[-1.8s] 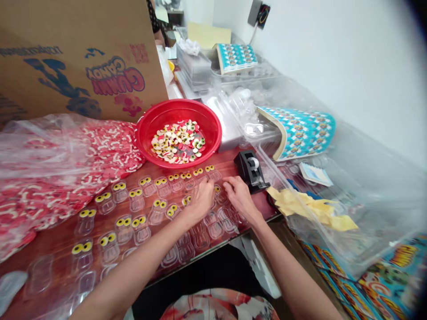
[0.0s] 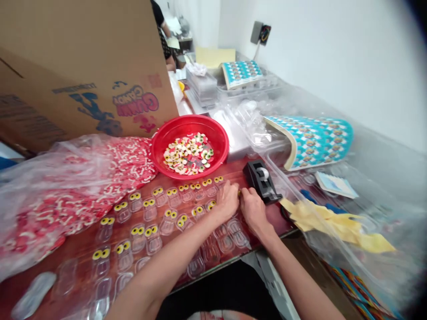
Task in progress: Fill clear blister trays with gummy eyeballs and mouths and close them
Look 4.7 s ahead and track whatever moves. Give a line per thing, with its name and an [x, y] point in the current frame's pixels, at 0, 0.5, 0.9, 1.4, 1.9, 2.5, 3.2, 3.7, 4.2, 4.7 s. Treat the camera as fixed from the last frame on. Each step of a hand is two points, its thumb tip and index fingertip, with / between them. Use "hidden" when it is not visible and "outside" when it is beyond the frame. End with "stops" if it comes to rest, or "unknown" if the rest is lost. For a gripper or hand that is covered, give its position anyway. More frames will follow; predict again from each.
yellow gummy eyeball: hidden hidden hidden hidden [232, 210] [243, 213] [252, 217] stops
yellow gummy eyeball: hidden hidden hidden hidden [209, 217] [237, 225] [249, 221] [248, 224] stops
left hand: [234, 193]/[238, 194] [182, 158]/[189, 158] unknown
right hand: [243, 195]/[240, 195] [209, 169]/[206, 168] [183, 162]/[178, 159] [189, 151]/[188, 151] [233, 210]/[234, 211] [251, 218]/[247, 215] [263, 226]/[256, 217] [250, 233]/[243, 230] [240, 223]/[230, 218] [256, 230]/[247, 222]

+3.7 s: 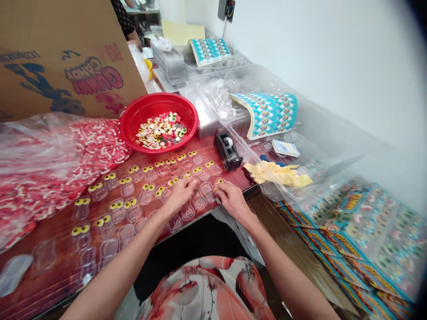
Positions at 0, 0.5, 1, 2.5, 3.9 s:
left hand: [197, 182]/[200, 188] [199, 190]/[202, 185] [206, 190]/[208, 187] [187, 199]/[191, 191] [205, 193]/[207, 186]
right hand: [218, 190]/[213, 190] [210, 185]/[204, 183] [223, 188]/[216, 183] [197, 191]/[195, 191] [211, 193]/[206, 192]

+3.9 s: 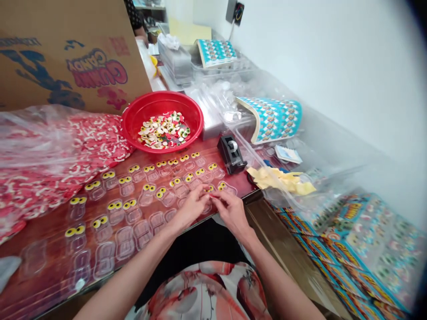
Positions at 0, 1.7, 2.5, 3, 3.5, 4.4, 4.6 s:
green gummy eyeball: hidden hidden [187, 161] [195, 199] hidden hidden hidden
left hand: [208, 196]/[210, 190] [154, 123]/[156, 126] [145, 129]/[144, 126] [180, 207]/[177, 209] [172, 208]/[177, 203] [177, 206]/[182, 198] [177, 206]/[183, 197]
right hand: [214, 197]/[209, 196] [163, 125]/[164, 126] [188, 162]/[193, 162] [197, 201]/[202, 203] [184, 205]/[180, 201] [188, 202]/[185, 201] [188, 205]/[182, 203]

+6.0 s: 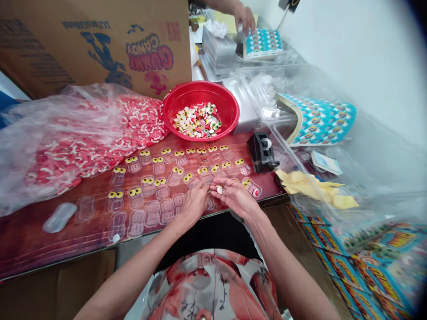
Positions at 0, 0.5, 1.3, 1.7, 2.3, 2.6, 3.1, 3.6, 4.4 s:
green gummy eyeball: [220, 189] [218, 184] [210, 191] [209, 190] [210, 191] [210, 191] [211, 191] hidden hidden
yellow gummy eyeball: hidden [200, 186] [191, 187] [190, 188] [190, 189] [191, 189] [193, 188] [178, 195] [181, 200]
left hand: [208, 193]/[211, 189] [204, 186]/[204, 190] [194, 187]/[196, 189] [193, 189]/[195, 192] [193, 190]/[195, 191] [200, 188]/[202, 189] [197, 189]/[198, 190] [188, 195]/[188, 197] [187, 199]/[184, 197]
right hand: [221, 191]/[218, 182] [217, 187]/[214, 184] [216, 193]/[212, 194] [212, 192]/[210, 193] [211, 190]/[211, 185] [214, 190]/[213, 186] [211, 187]/[208, 188] [198, 197]/[195, 199] [201, 198]/[190, 198]

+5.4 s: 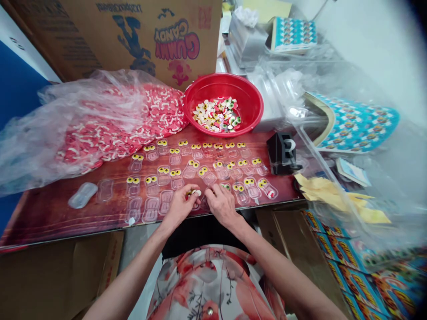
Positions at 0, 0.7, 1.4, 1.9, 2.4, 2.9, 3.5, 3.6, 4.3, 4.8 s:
yellow gummy eyeball: [198, 193] [191, 195] [195, 192] [196, 189] [197, 190] [214, 192] stops
left hand: [202, 193]/[201, 190] [191, 195]/[188, 193] [187, 190]/[189, 187] [191, 192]/[194, 187] [189, 189]/[194, 187] [177, 190]/[177, 193] [172, 197]/[171, 197] [174, 196]/[174, 197] [176, 195]/[180, 193] [156, 189]/[164, 189]
right hand: [208, 193]/[206, 196] [194, 195]/[190, 195] [199, 192]/[196, 195] [202, 194]/[197, 194] [203, 190]/[199, 192] [181, 199]/[175, 197] [186, 195]/[181, 196] [187, 195]/[183, 197] [188, 195]/[184, 196] [169, 202]/[165, 200]

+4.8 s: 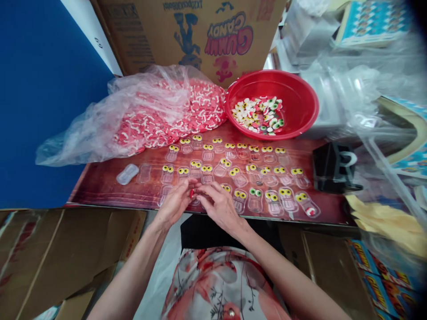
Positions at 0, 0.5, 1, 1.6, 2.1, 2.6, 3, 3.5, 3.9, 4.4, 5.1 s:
green gummy eyeball: hidden hidden hidden hidden hidden hidden [304, 101] [306, 123] [294, 135] [221, 177] [206, 176]
left hand: [191, 180]/[197, 182] [188, 188]/[189, 185] [195, 209]/[197, 204] [208, 170]/[209, 167] [260, 120]/[261, 125] [267, 126]/[270, 125] [264, 125]/[266, 127] [271, 134]/[270, 134] [275, 122]/[275, 126] [203, 179]/[199, 177] [180, 176]/[179, 174]
right hand: [200, 195]/[197, 192] [202, 187]/[199, 191] [208, 203]/[206, 200] [268, 131]/[263, 134] [275, 120]/[270, 119] [280, 114]/[280, 111] [301, 95]/[301, 99] [309, 113]/[308, 117] [300, 138]/[302, 134] [218, 181]/[215, 179] [208, 181]/[203, 183]

